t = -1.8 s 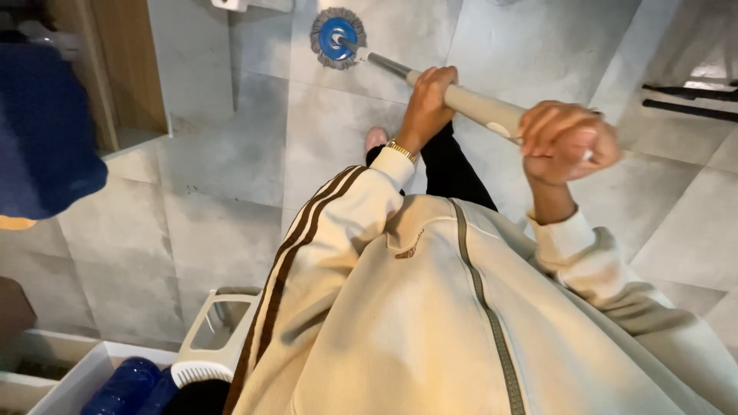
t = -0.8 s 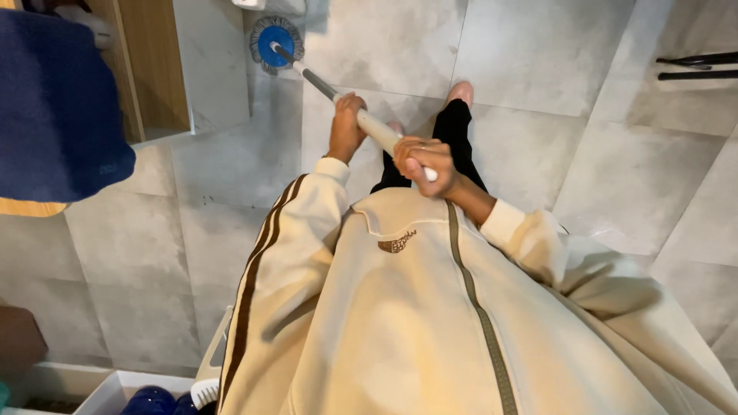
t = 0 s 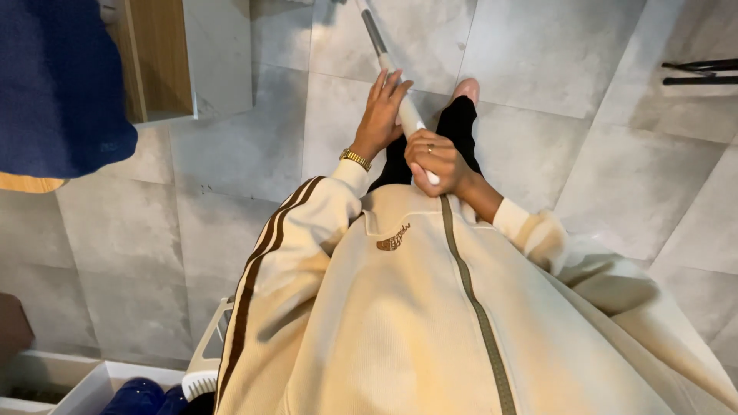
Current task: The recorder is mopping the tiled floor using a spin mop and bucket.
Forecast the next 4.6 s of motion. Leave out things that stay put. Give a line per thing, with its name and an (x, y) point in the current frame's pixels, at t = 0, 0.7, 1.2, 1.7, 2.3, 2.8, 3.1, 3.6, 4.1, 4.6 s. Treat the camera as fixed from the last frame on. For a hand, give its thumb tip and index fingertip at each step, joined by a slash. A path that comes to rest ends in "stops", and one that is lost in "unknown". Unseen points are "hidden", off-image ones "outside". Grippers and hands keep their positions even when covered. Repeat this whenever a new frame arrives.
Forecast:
spin mop with blue head and grey handle: (383, 55) (339, 97) (362, 112) (481, 135) (522, 145) (507, 119) (570, 141) (549, 94) (588, 119) (586, 75)
left hand: (407, 119)/(410, 81) (417, 107)/(405, 110) (432, 139)/(424, 129) (513, 202)/(512, 195) (557, 194)/(579, 184) (532, 181)/(537, 165) (566, 214)/(569, 202) (545, 159)/(551, 144) (556, 165)/(579, 141) (499, 176)/(517, 125)
right hand: (415, 162)/(417, 167) (429, 119)/(428, 146) (460, 149)/(458, 170) (540, 251)/(536, 253) (667, 237)/(636, 225) (592, 221)/(588, 224) (619, 259)/(622, 266) (576, 221)/(583, 217) (563, 241)/(575, 232) (539, 198)/(538, 189)

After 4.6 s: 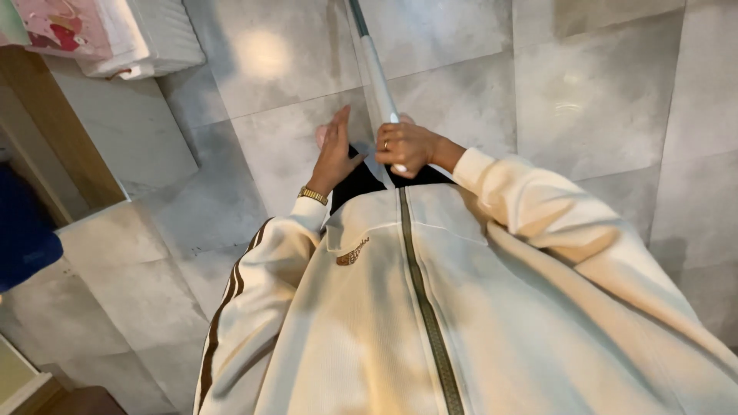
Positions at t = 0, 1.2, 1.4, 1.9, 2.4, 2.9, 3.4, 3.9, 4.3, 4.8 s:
spin mop with blue head and grey handle: (366, 38) outside outside outside outside outside (461, 6) (496, 39) (419, 38) (427, 77)
left hand: (364, 158)/(346, 106) (413, 82)/(414, 63) (417, 57)/(420, 42) (403, 86)/(416, 77) (400, 70)/(413, 64) (402, 84)/(415, 79) (412, 91)/(421, 80) (462, 137)/(469, 120) (414, 135)/(417, 121) (418, 170)/(424, 151)
right hand: (394, 166)/(384, 159) (379, 70)/(388, 87) (407, 34)/(401, 55) (392, 74)/(386, 85) (378, 84)/(379, 78) (359, 77)/(365, 81) (366, 66)/(369, 63) (454, 119)/(445, 121) (395, 155)/(397, 158) (409, 209)/(414, 205)

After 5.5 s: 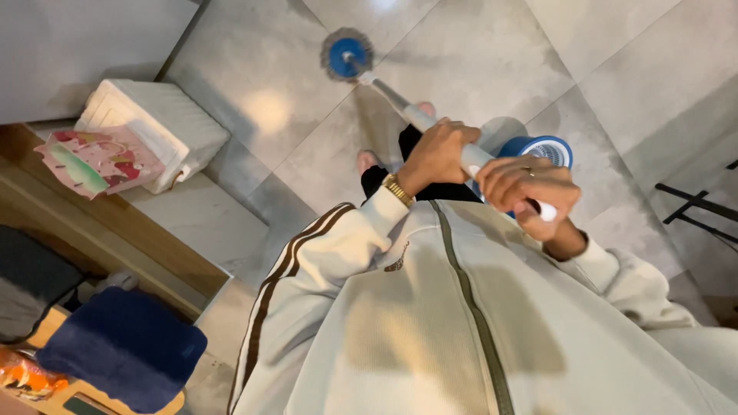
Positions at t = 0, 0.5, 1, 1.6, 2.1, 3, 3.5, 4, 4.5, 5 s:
spin mop with blue head and grey handle: (408, 111) (386, 141) (398, 123) (327, 203) (349, 151) (342, 123) (350, 131) (334, 149) (314, 179) (298, 158)
left hand: (475, 164)/(471, 148) (432, 190)/(440, 180) (432, 176)/(426, 164) (388, 225)/(376, 224) (405, 188)/(407, 179) (367, 157)/(359, 150) (407, 154)/(415, 140) (409, 176)/(393, 158) (356, 218)/(355, 200) (345, 173)/(334, 171)
right hand: (515, 196)/(510, 202) (442, 260)/(441, 263) (414, 232)/(415, 232) (388, 299)/(387, 301) (415, 252)/(414, 255) (340, 239)/(335, 233) (427, 225)/(420, 229) (388, 262)/(395, 266) (373, 306)/(374, 304) (337, 258)/(329, 255)

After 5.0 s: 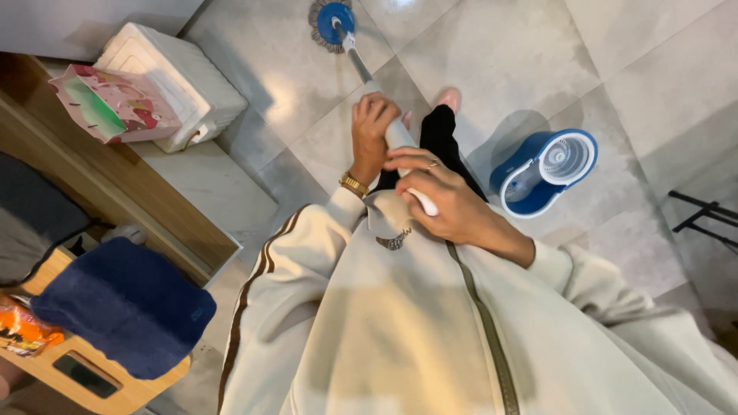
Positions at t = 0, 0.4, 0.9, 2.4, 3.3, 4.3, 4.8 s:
spin mop with blue head and grey handle: (370, 83) (319, 114) (334, 95) (476, 63) (629, 34) outside outside
left hand: (407, 116)/(397, 111) (352, 147)/(333, 150) (385, 129)/(369, 121) (461, 143)/(468, 129) (584, 123)/(589, 115) (664, 40)/(685, 27) outside
right hand: (409, 193)/(403, 186) (348, 272)/(349, 260) (381, 211)/(379, 205) (434, 179)/(439, 174) (605, 152)/(606, 152) (689, 39)/(704, 26) outside

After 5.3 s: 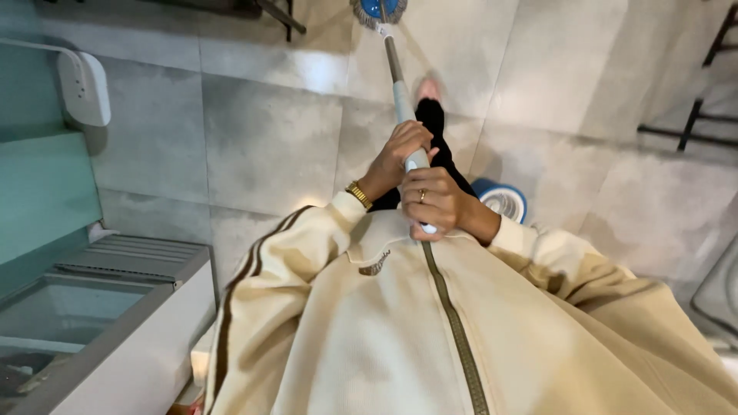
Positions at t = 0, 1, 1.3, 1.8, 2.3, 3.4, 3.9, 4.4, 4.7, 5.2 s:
spin mop with blue head and grey handle: (399, 83) outside outside outside outside outside outside outside outside outside
left hand: (435, 152)/(425, 148) (505, 9)/outside (564, 30)/(559, 10) (495, 8)/outside outside outside outside outside outside outside
right hand: (412, 214)/(413, 211) (521, 0)/(513, 4) (599, 7)/(596, 7) (475, 60)/(470, 40) (531, 32)/(530, 18) outside outside outside outside outside

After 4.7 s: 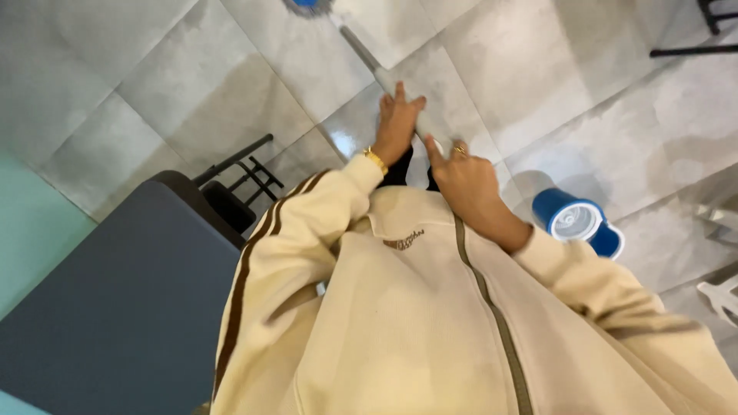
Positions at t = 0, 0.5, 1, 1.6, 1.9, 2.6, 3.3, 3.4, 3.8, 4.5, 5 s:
spin mop with blue head and grey handle: (379, 73) (459, 125) (403, 74) (487, 124) (514, 140) (554, 177) (539, 136) (528, 95) outside outside outside
left hand: (414, 116)/(424, 100) (502, 185)/(521, 176) (429, 132)/(435, 121) (500, 169)/(513, 156) (523, 187)/(539, 179) (550, 213)/(568, 206) (554, 207)/(584, 196) (543, 169)/(565, 155) (483, 73)/(492, 56) (493, 17)/outside (534, 38)/(545, 20)
right hand: (451, 165)/(430, 135) (544, 246)/(534, 201) (463, 184)/(457, 144) (552, 230)/(546, 199) (568, 260)/(579, 225) (619, 285)/(610, 252) (582, 246)/(590, 210) (568, 205)/(569, 164) (499, 116)/(508, 62) (536, 25)/outside (618, 45)/outside

